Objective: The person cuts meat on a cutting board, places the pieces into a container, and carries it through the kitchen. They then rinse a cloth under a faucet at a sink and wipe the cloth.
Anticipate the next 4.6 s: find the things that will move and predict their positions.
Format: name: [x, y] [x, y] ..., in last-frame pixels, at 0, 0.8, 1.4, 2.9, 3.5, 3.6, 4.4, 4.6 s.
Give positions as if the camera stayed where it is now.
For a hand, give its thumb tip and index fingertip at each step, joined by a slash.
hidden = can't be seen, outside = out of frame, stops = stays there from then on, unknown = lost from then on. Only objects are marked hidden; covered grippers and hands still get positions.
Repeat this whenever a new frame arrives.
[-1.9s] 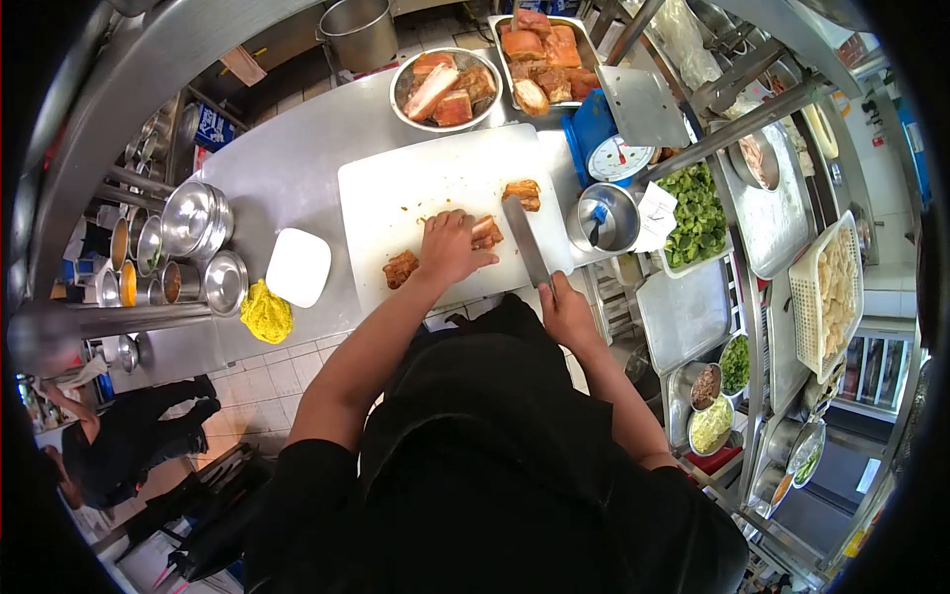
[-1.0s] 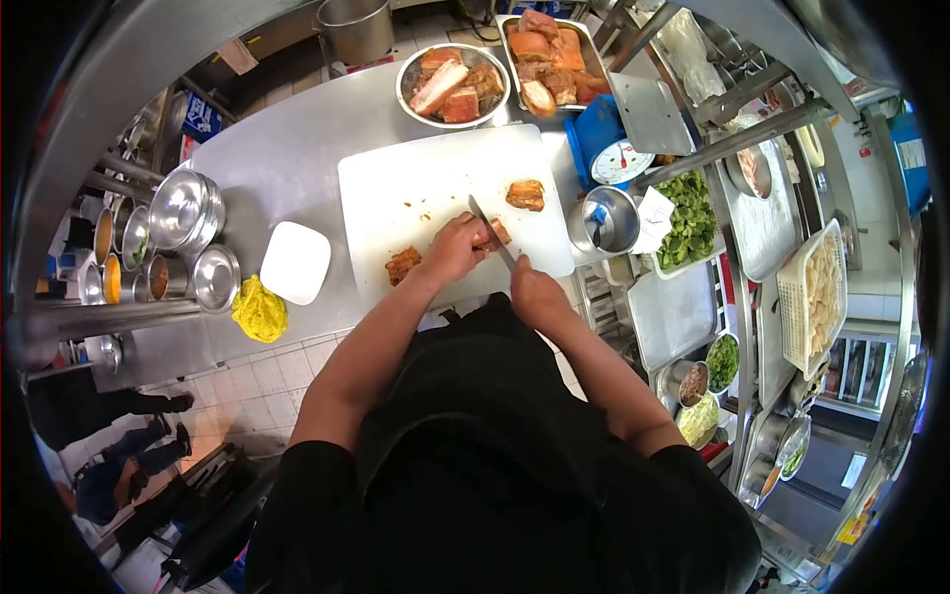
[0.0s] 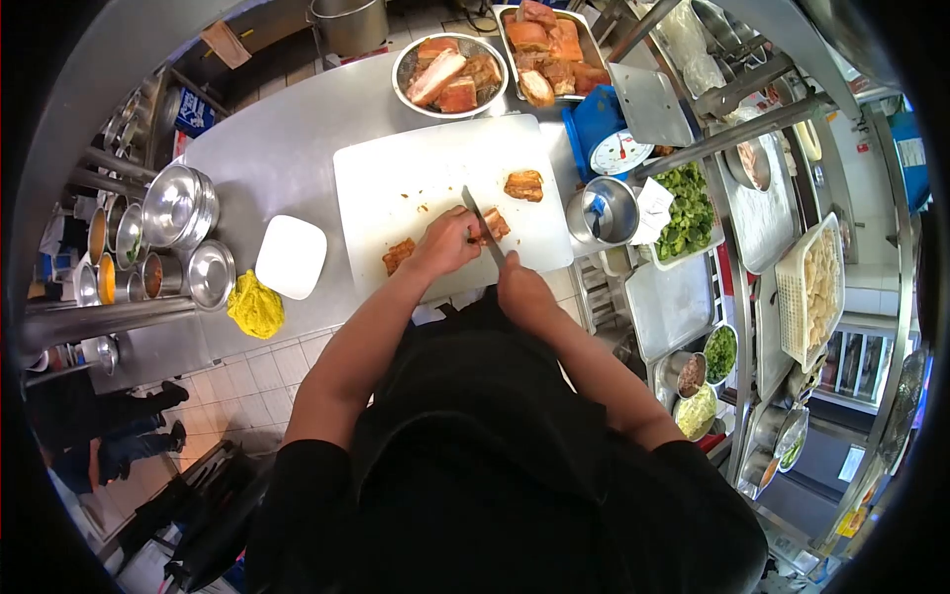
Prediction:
steel cleaver: [482, 226] [548, 234] [489, 200] [573, 242] [540, 197] [528, 197] [516, 198] [529, 200]
golden roast pork piece: [522, 186] [522, 186] [522, 186] [522, 186] [520, 223] [519, 223] [520, 219] [513, 223]
left hand: [476, 248]/[472, 234] [261, 310]/[255, 314] [462, 248]/[446, 222] [511, 234]/[505, 190] [519, 237]/[517, 208] [518, 236]/[518, 211] [512, 237]/[512, 219] [509, 239]/[509, 216]
right hand: [504, 274]/[512, 268] [561, 282]/[566, 280] [517, 244]/[526, 241] [576, 285]/[582, 287] [556, 248]/[564, 244] [545, 246]/[553, 241] [532, 244]/[542, 238] [541, 249]/[552, 244]

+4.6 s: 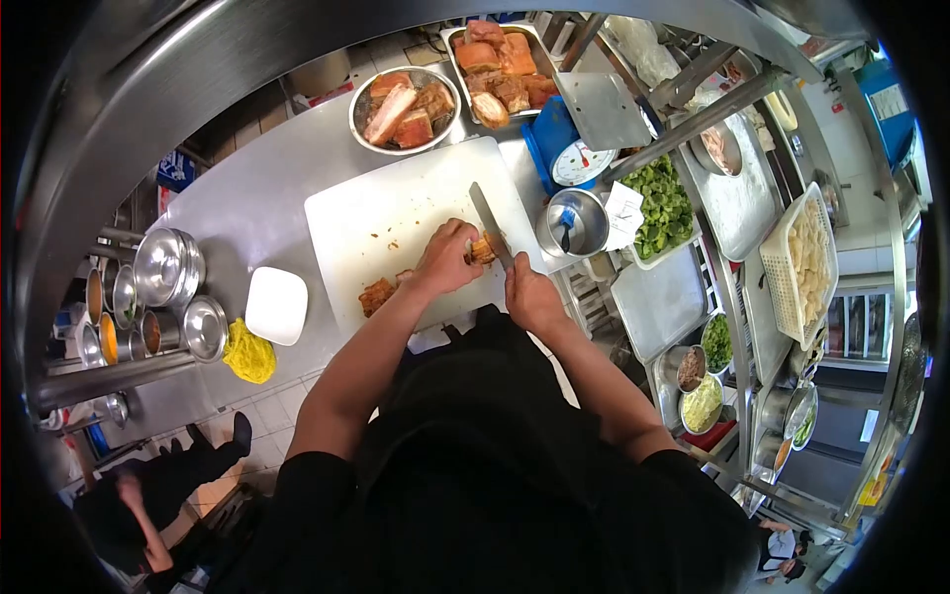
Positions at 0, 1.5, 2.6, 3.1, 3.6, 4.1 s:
steel cleaver: [491, 226] [538, 244] [492, 222] [498, 237] [503, 193] [498, 202]
left hand: [478, 266]/[474, 244] [261, 356]/[251, 357] [500, 261]/[491, 240] [499, 261]/[491, 242] [481, 269]/[466, 229] [477, 270]/[468, 244]
right hand: [509, 272]/[519, 266] [547, 292]/[555, 286] [517, 266]/[524, 262] [530, 284]/[532, 277] [526, 252]/[530, 232] [506, 251]/[490, 224]

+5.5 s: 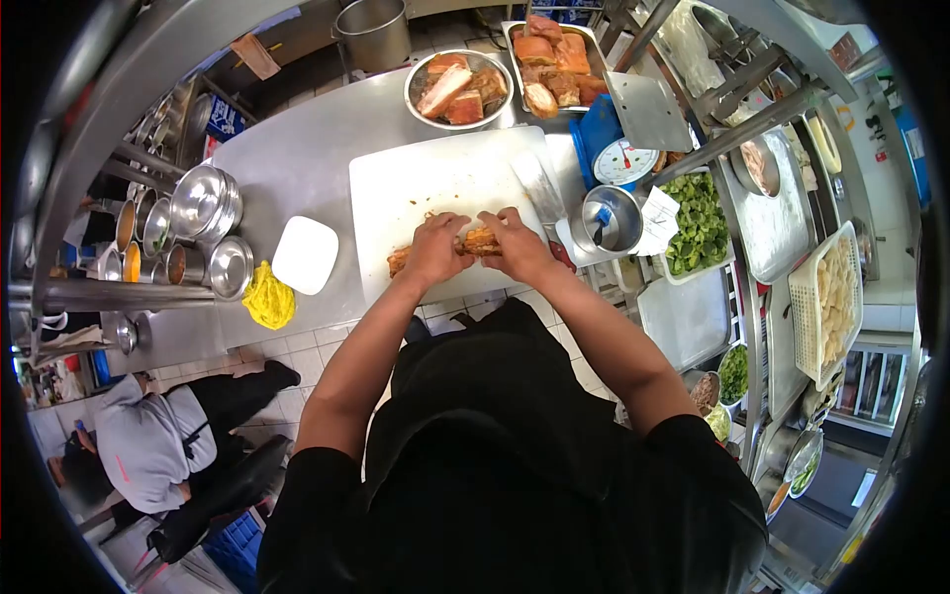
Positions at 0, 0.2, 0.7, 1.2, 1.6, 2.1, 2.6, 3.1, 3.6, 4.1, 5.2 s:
steel cleaver: [537, 190] [537, 190] [537, 190] [537, 190] [537, 190] [537, 190] [537, 190] [537, 190] [537, 190] [537, 190] [393, 261]
golden roast pork piece: [479, 239] [484, 240] [489, 237] [445, 237] [444, 249] [426, 230] [406, 254] [410, 256] [306, 248] [305, 255] [313, 254]
striped roast pork piece: [478, 251] [474, 251] [463, 252] [452, 253] hidden hidden hidden hidden hidden hidden hidden
left hand: [472, 259]/[467, 228] [473, 263]/[468, 229] [474, 254]/[471, 228] [432, 258]/[429, 231] [434, 272]/[428, 237] [414, 255]/[407, 225] [399, 280]/[386, 246] [381, 261]/[388, 263] [298, 276]/[283, 245] [297, 283]/[270, 254] [337, 383]/[333, 374]
right hand: [489, 260]/[488, 218] [496, 246]/[510, 215] [498, 239]/[503, 227] [456, 238]/[461, 226] [453, 251]/[463, 236] [433, 233]/[439, 224] [407, 252]/[417, 243] [405, 256]/[411, 246] [315, 265]/[299, 228] [328, 263]/[316, 219] [416, 294]/[434, 304]

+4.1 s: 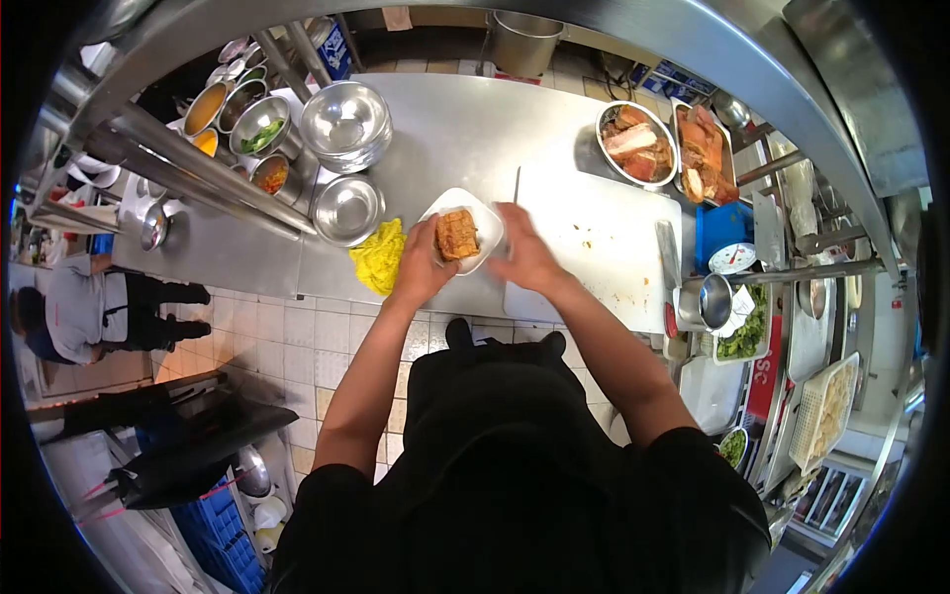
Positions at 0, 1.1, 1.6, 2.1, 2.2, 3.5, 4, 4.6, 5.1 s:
steel cleaver: [668, 258] [544, 274] [689, 291] [598, 234] [646, 244] [665, 275] [684, 272] [662, 286] [667, 374]
golden roast pork piece: [456, 233] [450, 233] [450, 233] [450, 233] [450, 233] [448, 231] [451, 236] [385, 326] [342, 360]
white square dish: [459, 232] [451, 230] [451, 230] [451, 230] [451, 230] [448, 228] [451, 233] [385, 323] [341, 355]
left hand: [454, 262]/[435, 219] [433, 372]/[425, 361] [404, 398]/[406, 398] [408, 396]/[403, 388] [410, 395]/[404, 388] [461, 266]/[473, 272] [460, 279]/[470, 282] [409, 369]/[416, 365] [354, 405]/[364, 401]
right hand: [504, 255]/[511, 208] [565, 314]/[570, 327] [672, 322]/[672, 330] [608, 275]/[608, 282] [641, 280]/[640, 286] [674, 320]/[667, 325] [676, 308]/[676, 311] [663, 327]/[655, 339] [657, 410]/[653, 420]

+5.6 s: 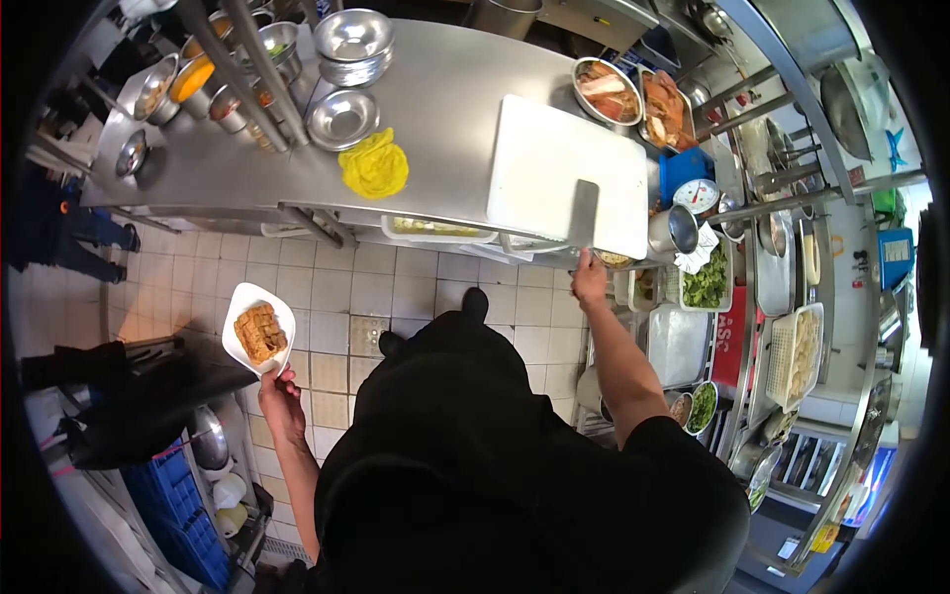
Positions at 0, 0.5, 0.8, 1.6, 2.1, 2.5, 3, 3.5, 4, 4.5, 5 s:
steel cleaver: [583, 215] [523, 230] [636, 226] [640, 234] [511, 243] [606, 189] [601, 178] [601, 178] [601, 178] hidden hidden
golden roast pork piece: [260, 333] [239, 353] [240, 341] [259, 332] [258, 362] [246, 349] [242, 372] [233, 405] [200, 360] [174, 359] [142, 349]
yellow cloth: [374, 166] [374, 166] [374, 166] [374, 166] [374, 166] [374, 166] [367, 161] [451, 178] [322, 179] [187, 171] [174, 148]
white square dish: [258, 330] [237, 350] [239, 338] [257, 329] [256, 360] [245, 347] [240, 369] [232, 402] [199, 358] [173, 358] [141, 348]
left hand: [271, 367]/[282, 364] [251, 386]/[260, 381] [249, 376]/[259, 372] [263, 367]/[272, 365] [265, 394]/[277, 390] [257, 386]/[264, 381] [251, 407]/[259, 401] [235, 437]/[242, 432] [189, 384]/[198, 380] [160, 371]/[166, 362] [123, 359]/[128, 354]
right hand: [585, 249]/[580, 270] [532, 278]/[533, 290] [616, 263]/[631, 252] [624, 279]/[638, 265] [525, 280]/[527, 259] [599, 230]/[608, 215] [367, 177]/[380, 156] [457, 209]/[461, 187] [310, 208]/[300, 181] [184, 188]/[171, 174] [145, 95]/[155, 79]

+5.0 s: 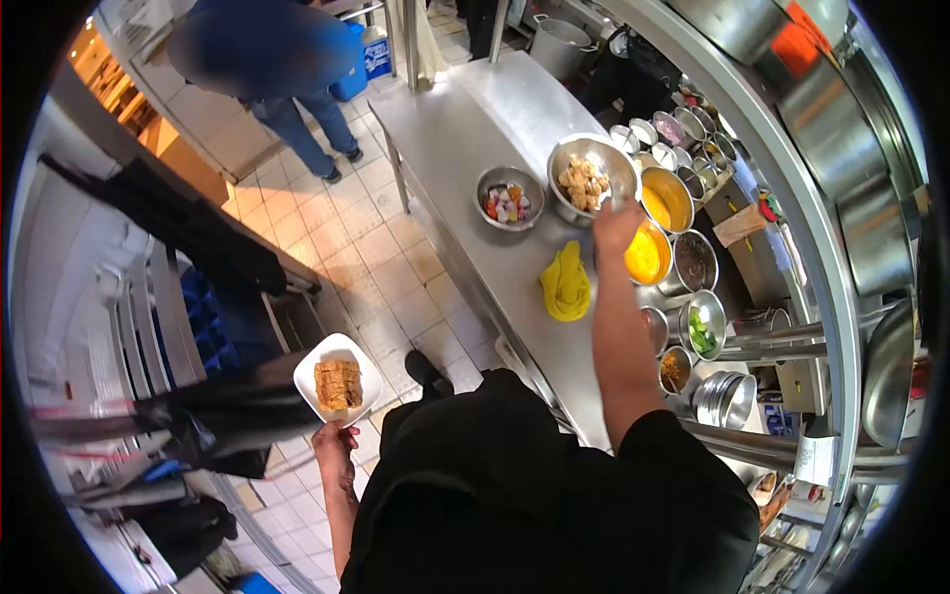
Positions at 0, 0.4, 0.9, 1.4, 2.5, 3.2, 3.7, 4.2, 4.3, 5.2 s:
golden roast pork piece: [338, 383] [314, 270] [329, 170] [352, 128] [352, 109] [299, 111] [274, 99] [259, 76] [256, 75] outside
white square dish: [337, 380] [317, 268] [331, 167] [355, 126] [355, 108] [301, 109] [276, 97] [260, 74] [258, 74] outside
perforated steel strainer bowl: [592, 175] [600, 187] [611, 194] [577, 184] [596, 173] [584, 165] [584, 165] [584, 165] [584, 165] hidden
small steel bowl of chopped vegetables: [509, 199] [509, 199] [509, 199] [509, 199] [509, 199] [502, 160] [474, 106] [474, 106] [474, 106] hidden
batch of fried meat chunks: [583, 183] [592, 192] [604, 202] [567, 198] [517, 209] [502, 160] [478, 111] [478, 111] [478, 111] hidden
beige towel: [420, 37] [420, 37] [420, 37] [420, 37] [420, 37] [420, 37] [420, 37] outside outside [449, 41]
left hand: [335, 420]/[346, 421] [303, 305]/[311, 310] [313, 198]/[318, 206] [330, 146]/[331, 154] [328, 122]/[329, 130] [282, 129]/[286, 134] [263, 115]/[267, 118] [251, 88]/[255, 90] [247, 86]/[251, 89] [294, 6]/[297, 8]
right hand: [606, 200]/[626, 199] [633, 206]/[644, 202] [644, 201]/[647, 199] [601, 209]/[601, 213] [606, 214]/[602, 224] [489, 173]/[496, 177] [439, 110]/[452, 119] outside outside [372, 100]/[380, 106]

